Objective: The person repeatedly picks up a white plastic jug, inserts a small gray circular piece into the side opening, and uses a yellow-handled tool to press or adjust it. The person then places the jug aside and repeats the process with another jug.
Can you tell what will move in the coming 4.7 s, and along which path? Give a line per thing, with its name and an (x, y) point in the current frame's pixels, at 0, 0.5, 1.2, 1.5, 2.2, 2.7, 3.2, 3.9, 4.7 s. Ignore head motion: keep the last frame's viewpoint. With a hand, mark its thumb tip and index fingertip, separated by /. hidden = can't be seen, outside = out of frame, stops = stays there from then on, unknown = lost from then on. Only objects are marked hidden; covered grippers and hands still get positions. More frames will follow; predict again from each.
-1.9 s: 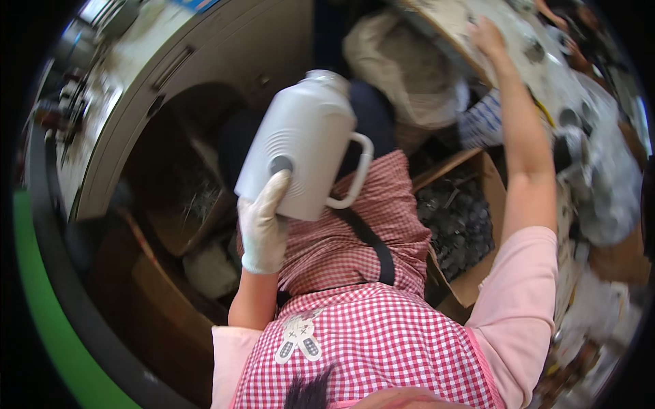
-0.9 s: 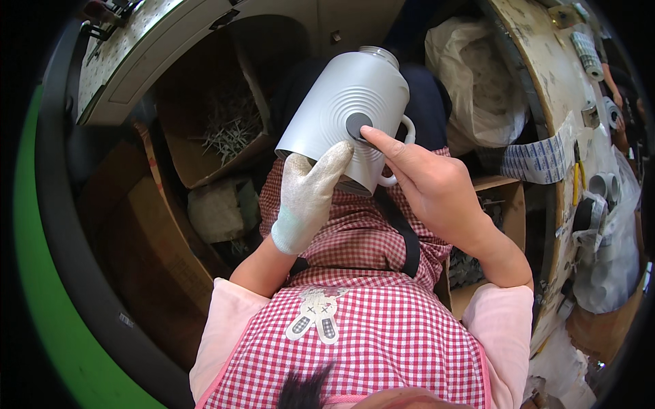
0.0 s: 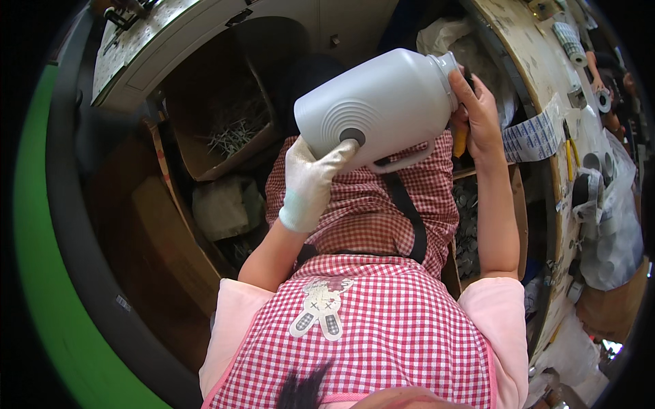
white plastic jug: (377, 110) (389, 97) (105, 77) hidden hidden hidden hidden hidden hidden
white plastic jug: hidden hidden hidden hidden hidden hidden hidden (215, 304) (247, 335)
yellow-handled knife: (460, 138) (471, 134) (539, 74) (536, 68) stops
left hand: (353, 137)/(347, 125) (311, 108)/(327, 99) (120, 133)/(102, 121) unknown
right hand: (456, 76)/(446, 68) (480, 68)/(461, 74) (526, 59)/(532, 60) (431, 55)/(433, 45) (386, 87)/(388, 84) (419, 87)/(418, 81) (393, 79)/(395, 76) (394, 79)/(394, 76) (410, 79)/(408, 73)

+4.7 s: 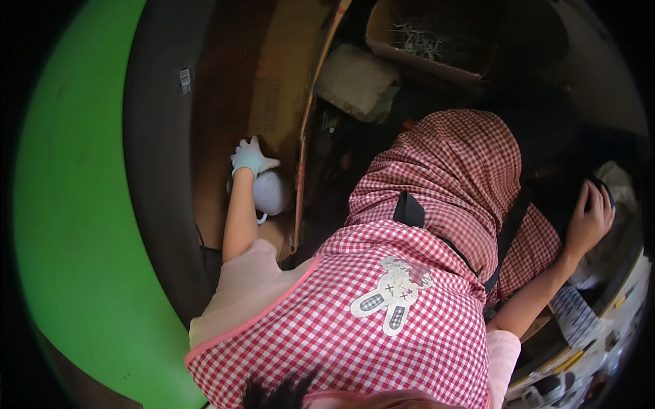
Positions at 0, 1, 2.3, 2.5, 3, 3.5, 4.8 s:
white plastic jug: (262, 192) (540, 255) (510, 158) (493, 110) (484, 113) hidden (518, 66)
yellow-handled knife: (627, 296) (627, 296) (579, 233) (567, 216) (518, 269) (629, 276) hidden
left hand: (276, 164)/(253, 141) (570, 209)/(590, 150) (519, 216)/(548, 200) (521, 226)/(542, 216) (499, 217)/(501, 205) outside (530, 49)/outside
right hand: (588, 188)/(591, 182) (578, 245)/(608, 192) (565, 242)/(587, 228) (554, 217)/(565, 224) (521, 230)/(503, 262) (626, 286)/(623, 282) (599, 275)/(597, 276)

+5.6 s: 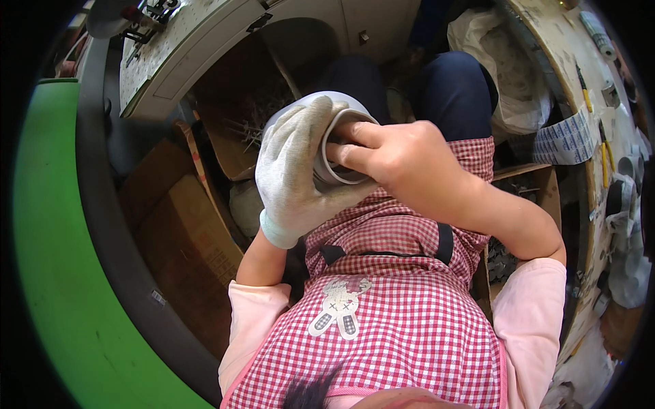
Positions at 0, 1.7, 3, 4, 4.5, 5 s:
white plastic jug: (322, 133) (413, 123) (414, 135) (398, 109) (394, 109) (401, 105)
small gray disc: hidden hidden hidden (500, 151) (468, 146) (418, 142)
left hand: (369, 178)/(329, 105) (370, 165)/(393, 134) (362, 153)/(372, 147) (356, 136)/(369, 122) (379, 149)/(385, 135) (402, 149)/(406, 136)

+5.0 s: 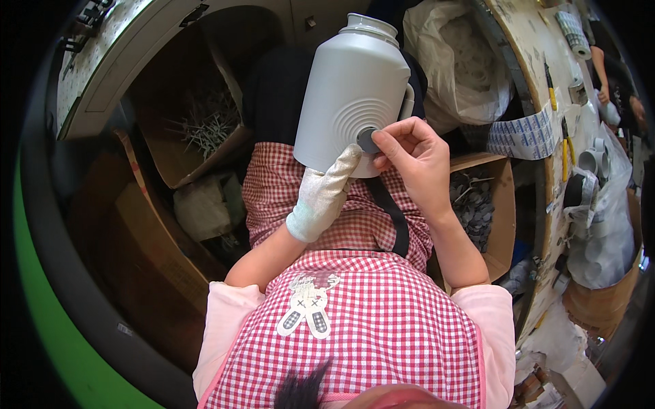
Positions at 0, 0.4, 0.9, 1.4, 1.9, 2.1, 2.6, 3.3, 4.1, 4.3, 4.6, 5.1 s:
white plastic jug: (351, 100) (348, 102) (345, 97) (338, 95) (343, 91) (338, 91) (336, 94) (337, 94) (335, 102) (333, 112) stops
yellow-handled knife: (551, 87) (551, 87) (551, 87) (551, 87) (543, 74) (546, 88) (371, 134) (368, 143) (378, 136) (364, 140) (362, 132) (358, 133)
small gray disc: (368, 140) (363, 143) (345, 127) (325, 113) (314, 106) (316, 105) (316, 112) (320, 112) (342, 105) (344, 107) stops
left hand: (351, 148)/(356, 133) (351, 151)/(349, 133) (333, 135)/(333, 115) (324, 130)/(323, 106) (314, 109)/(316, 93) (309, 112)/(313, 95) (314, 148)/(320, 119) (315, 142)/(319, 113) (339, 116)/(338, 101) (334, 126)/(338, 109) (339, 127)/(341, 110) (343, 127)/(345, 111)
right hand: (376, 135)/(380, 135) (367, 134)/(385, 144) (351, 118)/(387, 117) (336, 116)/(377, 115) (538, 73)/(540, 69) (542, 53)/(541, 54) (364, 149)/(350, 110) (366, 159)/(354, 121) (389, 140)/(372, 106) (373, 146)/(355, 112) stops

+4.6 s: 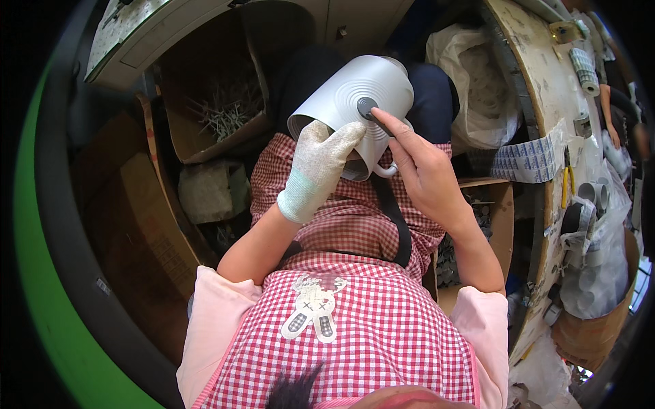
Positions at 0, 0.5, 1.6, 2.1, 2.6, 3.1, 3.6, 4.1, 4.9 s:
white plastic jug: (352, 110) (353, 111) (369, 106) (353, 102) hidden hidden hidden hidden hidden
yellow-handled knife: (384, 127) (381, 128) (455, 154) (476, 136) (552, 98) (557, 95) stops
small gray disc: (367, 108) (369, 107) (331, 125) (313, 143) (78, 44) hidden hidden hidden hidden
left hand: (360, 124)/(362, 110) (364, 124)/(366, 112) (326, 127)/(329, 112) (292, 125)/(289, 89) unknown
right hand: (393, 145)/(380, 111) (393, 149)/(377, 114) (462, 95)/(449, 81) (484, 76)/(438, 59) (540, 85)/(549, 93) (392, 79)/(394, 70) (385, 81)/(390, 75) (483, 120)/(470, 109) (435, 93)/(429, 90)

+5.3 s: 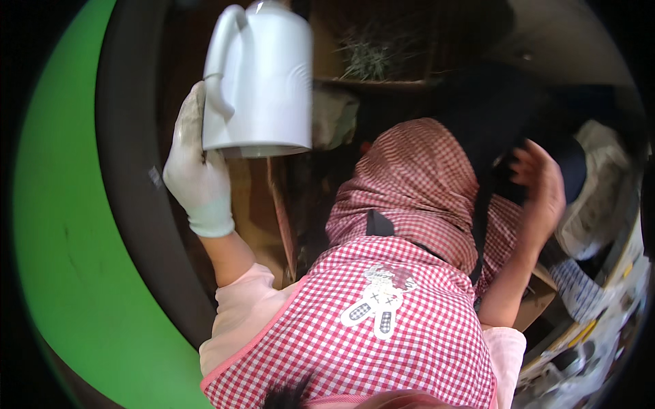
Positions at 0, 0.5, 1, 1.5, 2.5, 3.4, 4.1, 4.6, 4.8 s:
white plastic jug: (260, 82) (490, 207) (467, 148) (416, 67) (438, 119) outside (512, 83) (543, 144) (536, 140)
yellow-handled knife: (628, 250) (628, 250) hidden hidden (475, 237) (627, 252) stops
left hand: (212, 134)/(208, 100) (524, 167)/(536, 109) (469, 94)/(465, 89) (436, 156)/(438, 67) (445, 199)/(450, 180) outside (497, 137)/outside (512, 194)/(580, 115) (506, 195)/(574, 117)
right hand: (550, 159)/(530, 139) (484, 224)/(525, 151) (583, 210)/(591, 204) (580, 204)/(586, 194) (474, 204)/(464, 235) (621, 199)/(624, 201) (600, 176)/(601, 170) (513, 189)/(521, 162) (510, 183)/(512, 159)

